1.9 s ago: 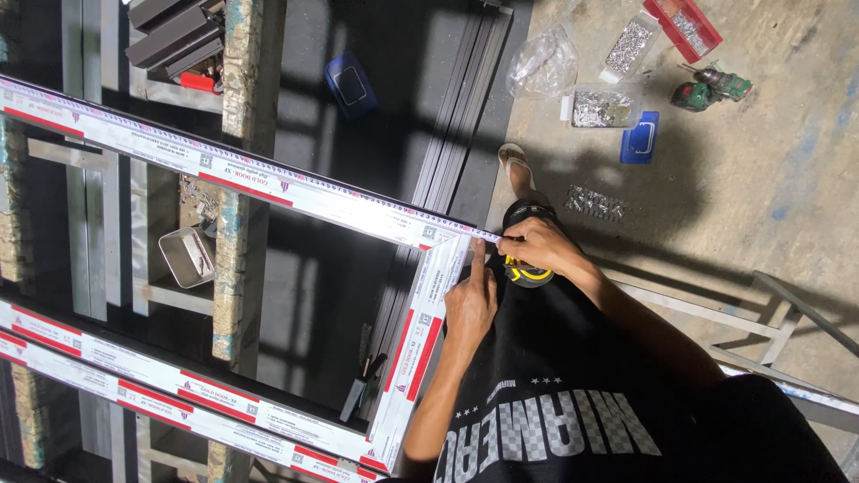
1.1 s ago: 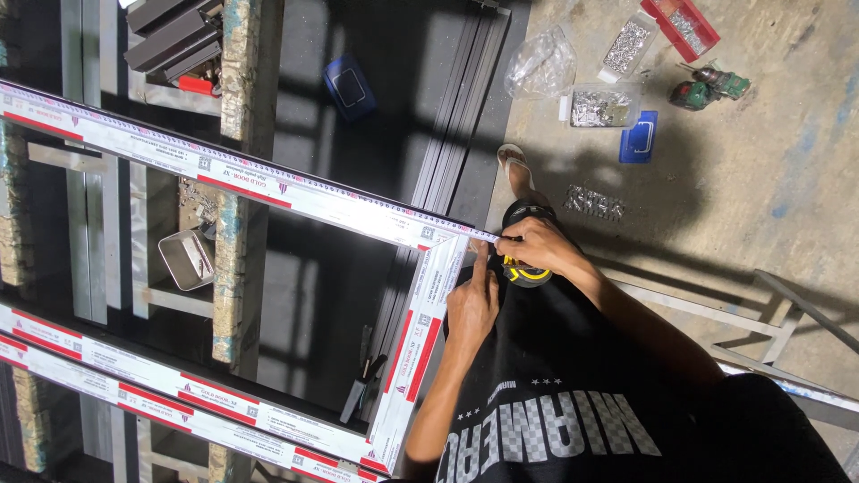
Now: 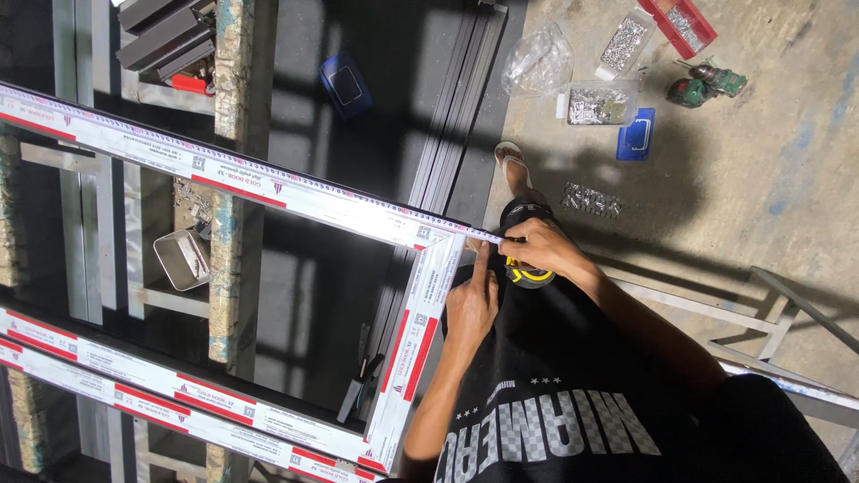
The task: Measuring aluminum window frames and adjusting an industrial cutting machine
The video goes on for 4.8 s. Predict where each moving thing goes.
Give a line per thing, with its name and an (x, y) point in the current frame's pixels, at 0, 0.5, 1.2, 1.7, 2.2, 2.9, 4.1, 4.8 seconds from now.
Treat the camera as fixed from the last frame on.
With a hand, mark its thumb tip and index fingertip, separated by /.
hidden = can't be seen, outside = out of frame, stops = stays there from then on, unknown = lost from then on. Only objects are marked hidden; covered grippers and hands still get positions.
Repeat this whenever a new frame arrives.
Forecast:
right hand: (496, 249)/(505, 240) (499, 251)/(509, 242) (499, 247)/(505, 249) (501, 250)/(506, 249) (501, 249)/(503, 252) (504, 248)/(509, 259) stops

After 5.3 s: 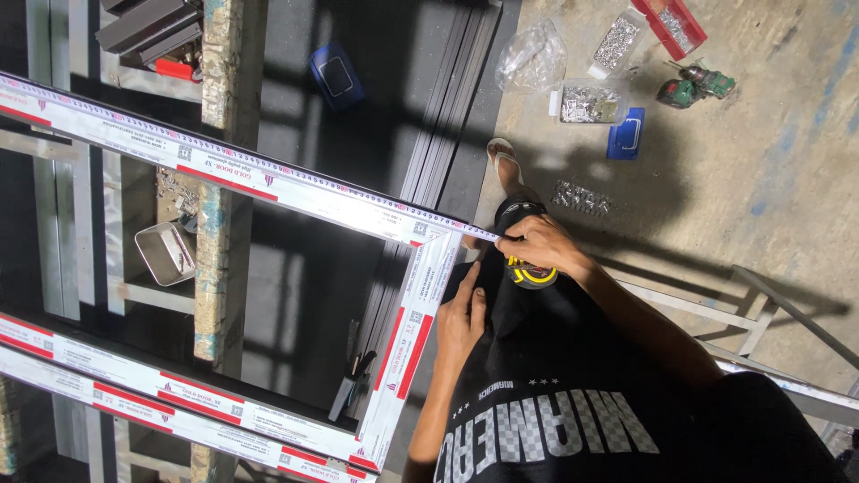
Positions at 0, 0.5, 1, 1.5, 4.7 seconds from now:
left hand: (478, 293)/(482, 262) (475, 293)/(478, 263) (473, 293)/(475, 266) (454, 294)/(451, 268) outside

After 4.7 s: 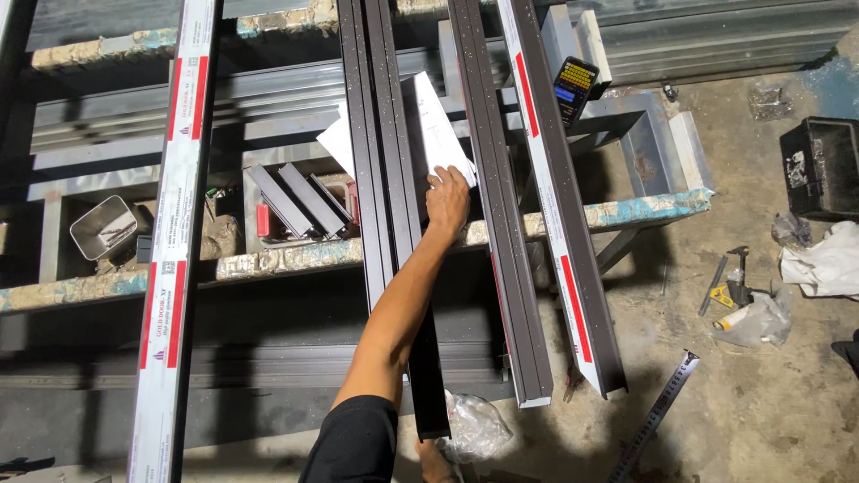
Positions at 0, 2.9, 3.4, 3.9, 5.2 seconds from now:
white printed paper sheets: (427, 137) (273, 225) (270, 213) (273, 213) hidden
left hand: (452, 178)/(448, 168) (289, 287)/(288, 278) (263, 273)/(256, 267) (343, 469)/outside outside

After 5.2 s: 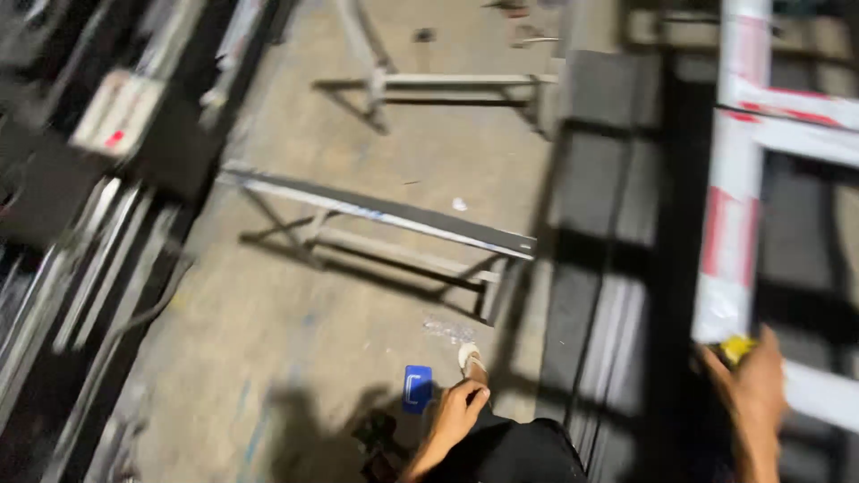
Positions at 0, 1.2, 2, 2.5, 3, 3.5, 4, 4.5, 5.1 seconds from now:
push-button control box: (118, 114) (118, 114) (118, 114) (118, 114) (118, 114) (118, 114) (134, 108) (125, 121) hidden
right hand: (699, 350)/(757, 334) (190, 259)/(198, 263) (71, 116)/(85, 122) (90, 37)/(100, 46) outside/(127, 0) (162, 32)/(174, 39) (224, 115)/(235, 119) (200, 148)/(209, 153) (141, 184)/(158, 188)

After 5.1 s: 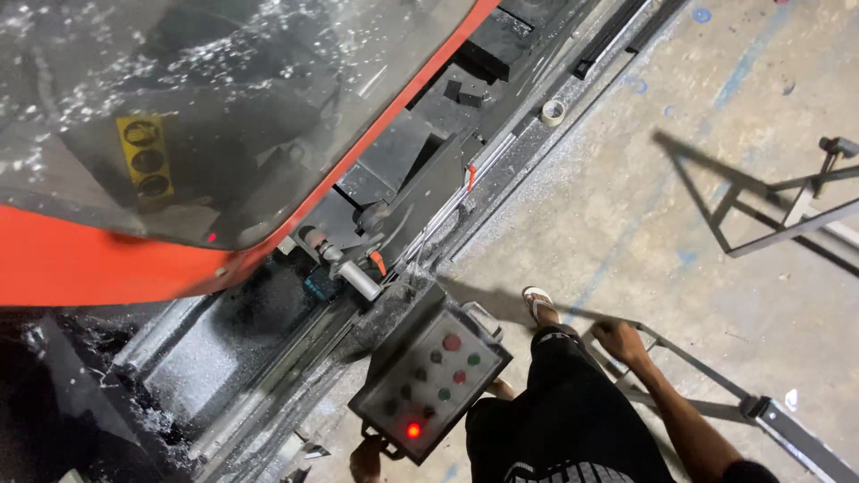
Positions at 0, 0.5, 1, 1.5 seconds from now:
right hand: (591, 326)/(595, 328) (507, 176)/(507, 174) (475, 167)/(475, 165) (467, 179)/(468, 180)

